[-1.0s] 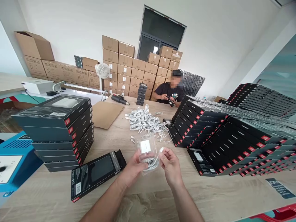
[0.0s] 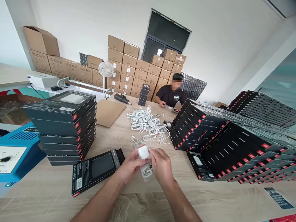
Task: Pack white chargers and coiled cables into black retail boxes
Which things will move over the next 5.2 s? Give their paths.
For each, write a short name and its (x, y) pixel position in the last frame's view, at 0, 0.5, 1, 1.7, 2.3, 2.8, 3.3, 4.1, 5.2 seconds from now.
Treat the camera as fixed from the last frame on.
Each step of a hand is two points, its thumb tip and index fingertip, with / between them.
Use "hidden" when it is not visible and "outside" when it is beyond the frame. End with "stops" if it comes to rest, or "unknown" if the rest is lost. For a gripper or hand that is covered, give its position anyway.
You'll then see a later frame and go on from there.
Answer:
clear plastic tray with white charger: (145, 160) (143, 160) (140, 153) (145, 152) (150, 161) (153, 172) stops
coiled white cable: (148, 171) (144, 172) (143, 163) (147, 161) (152, 171) (156, 149) (145, 145) (146, 146) (154, 153)
left hand: (148, 161)/(148, 146) (143, 164)/(146, 149) (142, 153)/(142, 148) (149, 167)/(148, 155) (154, 177)/(149, 159) (156, 152)/(154, 153) (145, 144)/(145, 147) (149, 147)/(144, 154) (152, 152)/(151, 156)
right hand: (153, 153)/(147, 151) (151, 154)/(145, 151) (152, 156)/(151, 152) (160, 157)/(160, 159) (164, 155)/(162, 157) (166, 149)/(164, 147) (148, 146)/(147, 140) (153, 148)/(151, 148) (159, 143)/(156, 150)

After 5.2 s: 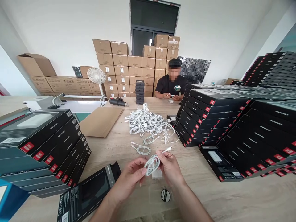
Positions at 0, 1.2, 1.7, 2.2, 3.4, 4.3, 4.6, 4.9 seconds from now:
coiled white cable: (152, 165) (145, 166) (143, 164) (137, 170) (130, 164) (138, 161) (135, 163) (137, 160)
left hand: (147, 167)/(148, 170) (138, 168)/(137, 171) (138, 163)/(138, 167) (136, 168)/(138, 169) (129, 163)/(132, 166) (137, 165)/(136, 168) (136, 163)/(133, 163) (138, 161)/(139, 157)
right hand: (157, 150)/(156, 158) (147, 164)/(146, 162) (150, 156)/(149, 151) (142, 163)/(136, 164) (138, 170)/(126, 175) (143, 176)/(148, 177) (146, 169)/(146, 175) (139, 175)/(144, 187)

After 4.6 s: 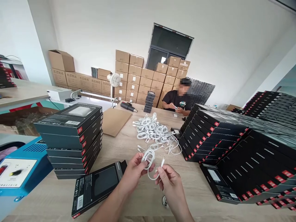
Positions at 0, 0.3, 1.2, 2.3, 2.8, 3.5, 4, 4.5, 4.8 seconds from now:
coiled white cable: (149, 160) (148, 159) (149, 157) (148, 156) (154, 157) (152, 158) (155, 156) (156, 156) (155, 162)
left hand: (151, 159)/(147, 160) (151, 159)/(151, 157) (149, 157)/(151, 158) (150, 158)/(153, 159) (155, 164)/(157, 164) (157, 165)/(152, 157) (151, 159)/(152, 153) (153, 163)/(153, 153) (157, 171)/(157, 164)
right hand: (159, 166)/(156, 173) (149, 172)/(153, 184) (149, 164)/(147, 169) (152, 156)/(151, 158) (167, 150)/(166, 152) (165, 157)/(165, 157) (165, 154)/(166, 150) (165, 154)/(166, 151) (161, 153)/(163, 153)

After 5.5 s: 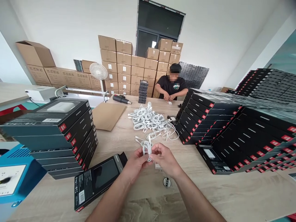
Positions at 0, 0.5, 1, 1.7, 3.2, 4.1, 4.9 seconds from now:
clear plastic tray with white charger: (161, 173) (161, 173) (161, 173) (161, 173) (161, 173) (161, 173) (162, 166)
coiled white cable: (147, 150) (149, 151) (148, 152) (148, 151) (158, 158) (178, 172) (168, 176)
left hand: (153, 156)/(152, 152) (153, 160)/(152, 156) (152, 161)/(151, 155) (153, 159)/(151, 156) (156, 160)/(156, 151) (160, 175)/(155, 176) (166, 173)/(161, 172)
right hand: (149, 158)/(152, 154) (149, 156)/(154, 155) (150, 157)/(153, 156) (151, 154)/(153, 157) (160, 148)/(157, 146) (184, 171)/(179, 163) (178, 175)/(172, 166)

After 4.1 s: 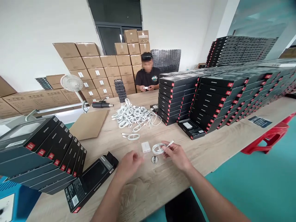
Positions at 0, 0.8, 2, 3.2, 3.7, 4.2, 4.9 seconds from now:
clear plastic tray with white charger: (148, 151) (143, 148) hidden (134, 140) (132, 145) (134, 147) (136, 149)
coiled white cable: (159, 149) (148, 154) (137, 143) (137, 147) (137, 152) (137, 156) (138, 158)
right hand: (162, 146)/(160, 142) (155, 150)/(150, 146) (145, 137)/(145, 140) (139, 134)/(141, 131) (139, 137)/(139, 132) (141, 140)/(135, 138) (142, 144)/(136, 139)

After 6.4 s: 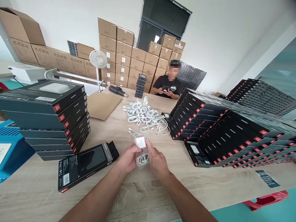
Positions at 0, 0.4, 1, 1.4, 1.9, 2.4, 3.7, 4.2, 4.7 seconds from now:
clear plastic tray with white charger: (142, 150) (139, 145) (142, 148) (150, 140) (151, 149) (156, 153) (159, 137) (157, 134) (142, 143)
coiled white cable: (143, 159) (140, 155) (142, 157) (149, 150) (150, 160) (150, 157) (150, 142) (150, 143) hidden
black retail box with window: (87, 164) (87, 164) (87, 164) (87, 164) (87, 164) (100, 161) (124, 147) (143, 152) (142, 150)
left hand: (142, 150)/(143, 140) (138, 146)/(140, 135) (142, 148)/(143, 134) (150, 147)/(146, 134) (152, 156)/(145, 140) (107, 167)/(114, 144) (136, 156)/(139, 128) (146, 158)/(144, 129) (145, 153)/(128, 133)
right hand: (151, 151)/(147, 138) (147, 149)/(145, 135) (147, 156)/(147, 138) (152, 149)/(156, 134) (168, 143)/(166, 134) (167, 150)/(168, 147) (170, 143)/(172, 134) (161, 149)/(156, 135) (156, 134)/(153, 135)

